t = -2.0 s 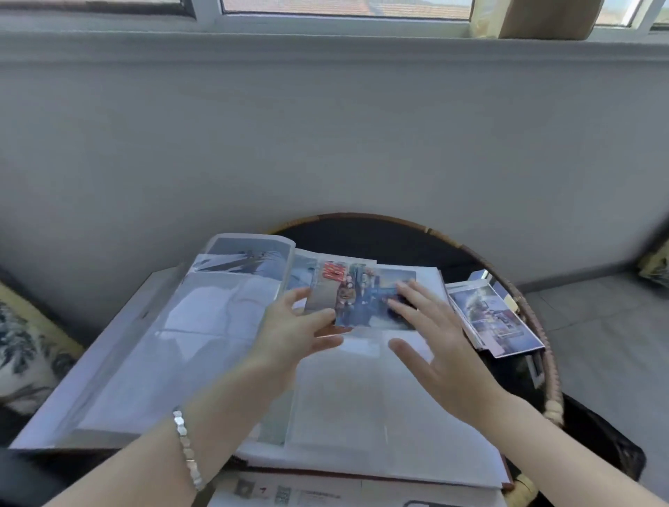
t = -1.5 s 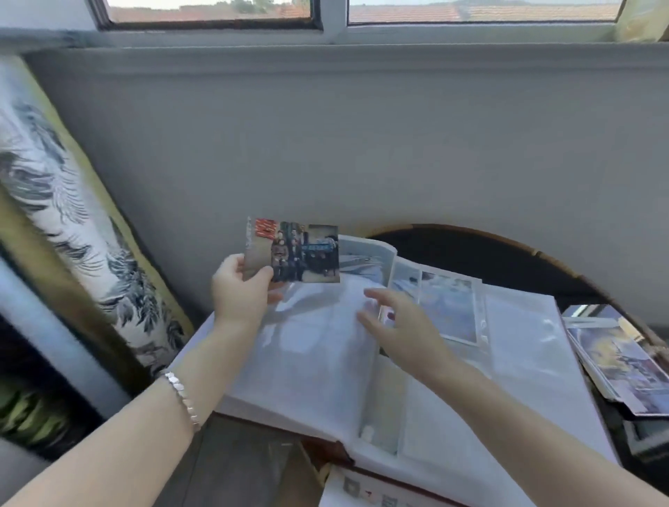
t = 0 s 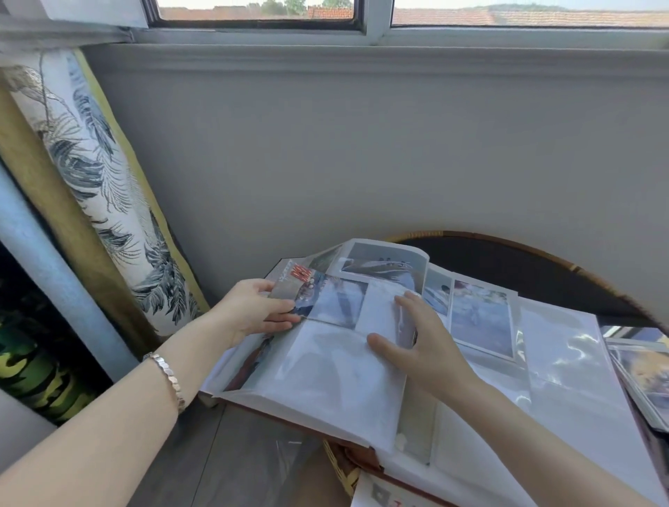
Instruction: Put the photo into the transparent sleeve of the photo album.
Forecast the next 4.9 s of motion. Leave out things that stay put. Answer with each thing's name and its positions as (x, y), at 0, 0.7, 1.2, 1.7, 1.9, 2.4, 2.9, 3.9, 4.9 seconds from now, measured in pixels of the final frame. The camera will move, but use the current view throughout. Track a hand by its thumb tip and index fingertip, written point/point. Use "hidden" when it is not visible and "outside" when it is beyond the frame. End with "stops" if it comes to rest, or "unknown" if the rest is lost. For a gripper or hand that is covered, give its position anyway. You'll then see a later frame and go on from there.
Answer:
group photo with red lettering: (319, 295) (351, 302) (365, 305) (364, 300) (366, 303) (368, 299) (371, 299) (367, 308) (367, 308)
white-bordered indoor photo: (648, 378) (648, 378) (648, 378) (648, 378) (648, 378) (648, 378) (648, 378) (668, 392) (465, 334)
left hand: (295, 306)/(294, 292) (314, 288)/(314, 280) (347, 302)/(330, 281) (332, 292)/(323, 301) (333, 296)/(324, 291) (335, 282)/(327, 288) (324, 281)/(325, 285) (535, 370)/(563, 377) (464, 326)/(463, 309)
right hand: (365, 334)/(390, 290) (387, 333)/(401, 297) (378, 346)/(406, 286) (390, 337)/(412, 290) (390, 337)/(411, 291) (391, 335)/(412, 290) (391, 336)/(411, 291) outside (556, 384)/(531, 363)

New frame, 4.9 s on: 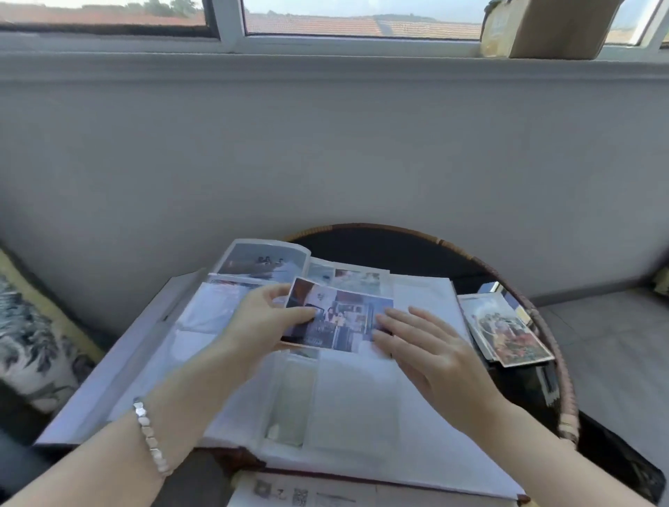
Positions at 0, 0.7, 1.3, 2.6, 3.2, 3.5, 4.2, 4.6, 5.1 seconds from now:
white-bordered indoor photo: (337, 317) (49, 350) (85, 363) (151, 391) (159, 401) (154, 401) (156, 400) (155, 401) (160, 404)
left hand: (320, 310)/(319, 294) (52, 333)/(44, 319) (84, 355)/(80, 336) (180, 367)/(159, 328) (182, 369)/(168, 358) (177, 363)/(159, 352) (173, 357)/(159, 356) (160, 352)/(162, 360) (174, 362)/(166, 363)
right hand: (393, 342)/(374, 329) (197, 404)/(205, 345) (196, 405)/(208, 343) (233, 384)/(230, 348) (242, 376)/(255, 338) (247, 370)/(254, 339) (247, 372)/(250, 341) stops

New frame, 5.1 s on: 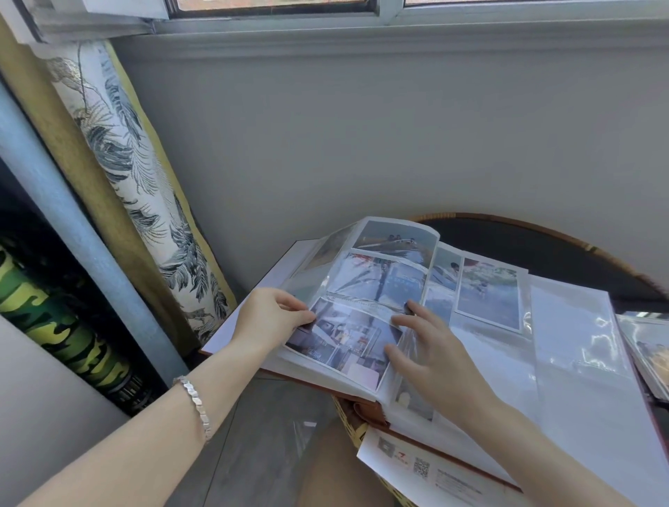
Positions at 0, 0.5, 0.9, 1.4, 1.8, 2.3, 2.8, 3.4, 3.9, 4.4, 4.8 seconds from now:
white-bordered indoor photo: (343, 342) (346, 340) (364, 338) (364, 338) (364, 338) hidden hidden hidden hidden hidden hidden
photo of people with red flowers: (651, 355) (651, 355) (651, 355) (651, 355) (651, 355) (651, 355) (651, 355) (651, 355) (652, 359) (634, 358) (542, 310)
photo album with transparent sleeves: (416, 340) (415, 340) (416, 339) (417, 336) (430, 336) (413, 332) (411, 337) (412, 342) (418, 333) stops
left hand: (317, 312)/(313, 312) (310, 290)/(307, 300) (318, 303)/(317, 290) (490, 344)/(451, 313) (517, 327)/(520, 317) (279, 284)/(268, 261) (391, 422)/(426, 354) (462, 374)/(450, 349) (603, 363)/(607, 359) (628, 347)/(635, 355) (593, 316)/(595, 330)
right hand: (383, 341)/(384, 309) (383, 341)/(383, 310) (411, 346)/(425, 303) (486, 379)/(516, 322) (582, 306)/(562, 306) (391, 418)/(392, 324) (467, 463)/(447, 356) (496, 468)/(472, 394) outside outside (586, 360)/(574, 345)

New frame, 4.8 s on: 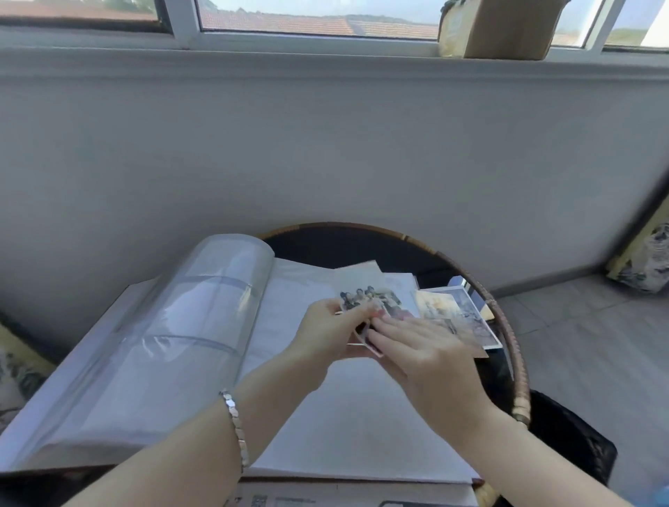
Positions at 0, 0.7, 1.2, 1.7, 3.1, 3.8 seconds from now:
photo of people with red flowers: (368, 300) (170, 344) (164, 344) (127, 364) (111, 371) (93, 373)
photo album with transparent sleeves: (249, 361) (249, 361) (243, 356) (234, 356) (237, 353) (244, 360)
left hand: (374, 303)/(380, 314) (132, 358)/(137, 335) (87, 358)/(88, 373) (78, 348)/(76, 365) (88, 354)/(86, 373) (123, 375)/(120, 373)
right hand: (366, 345)/(366, 332) (169, 333)/(166, 339) (178, 324)/(180, 346) (166, 333)/(175, 350) (99, 369)/(123, 329) (135, 357)/(126, 353)

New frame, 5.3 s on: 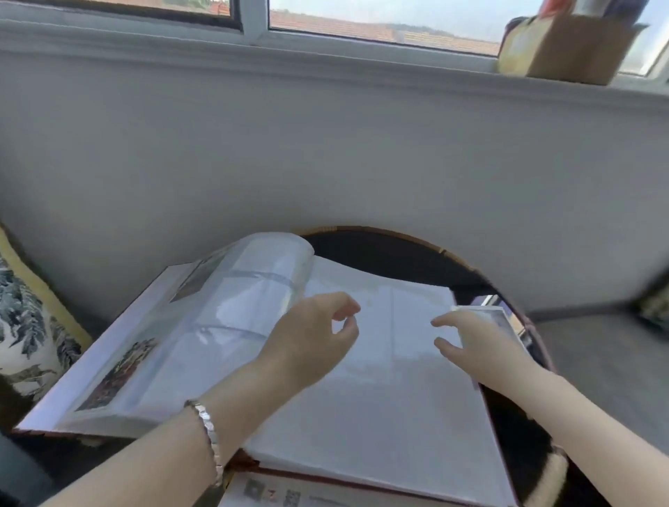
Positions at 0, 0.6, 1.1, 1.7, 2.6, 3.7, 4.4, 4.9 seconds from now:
photo of a person on a tan floor: (497, 322) (489, 336) (350, 313) (340, 318) (379, 299) (409, 316) (421, 317) (428, 321)
left hand: (353, 313)/(365, 304) (415, 331)/(422, 336) (352, 307)/(354, 298) (330, 309)/(337, 299) (370, 281)/(376, 276) (388, 314)/(390, 322) (409, 304)/(403, 322) (404, 315)/(399, 288)
right hand: (433, 336)/(427, 316) (512, 366)/(505, 353) (421, 325)/(426, 302) (400, 316)/(406, 304) (421, 320)/(415, 315) (440, 343)/(433, 335) (437, 345)/(433, 339) (474, 348)/(485, 329)

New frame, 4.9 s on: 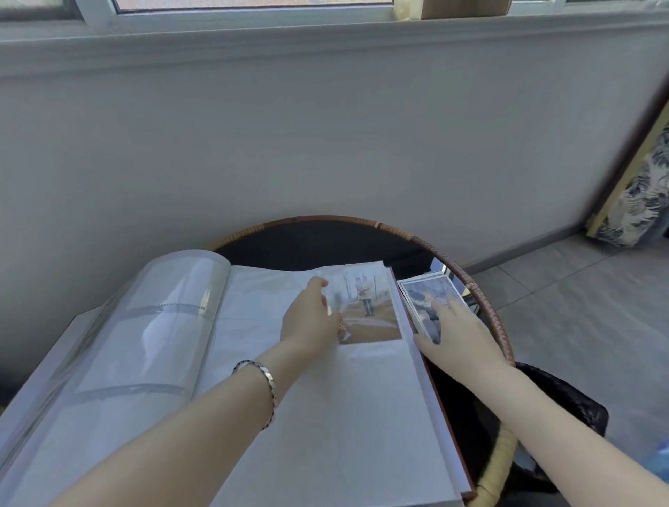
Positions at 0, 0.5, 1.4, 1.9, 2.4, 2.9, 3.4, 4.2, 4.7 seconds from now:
white-bordered photo of people in blue and yellow: (434, 303) (441, 314) (169, 334) (36, 320) (49, 326) (57, 307) (99, 310) (128, 288) (131, 283)
photo album with transparent sleeves: (201, 382) (201, 382) (201, 382) (201, 382) (201, 382) (201, 382) (201, 382) (201, 363) (198, 363)
left hand: (336, 309)/(327, 281) (326, 320)/(336, 309) (140, 308)/(157, 321) (31, 313)/(21, 318) (33, 314)/(35, 315) (42, 295)/(40, 299) (91, 298)/(90, 296) (139, 288)/(97, 267) (132, 281)/(127, 285)
right hand: (415, 326)/(425, 301) (437, 345)/(441, 335) (237, 329)/(228, 327) (138, 287)/(142, 263) (149, 313)/(159, 294) (149, 313)/(158, 296) (138, 316)/(163, 288) (171, 314)/(203, 276) (166, 318)/(201, 274)

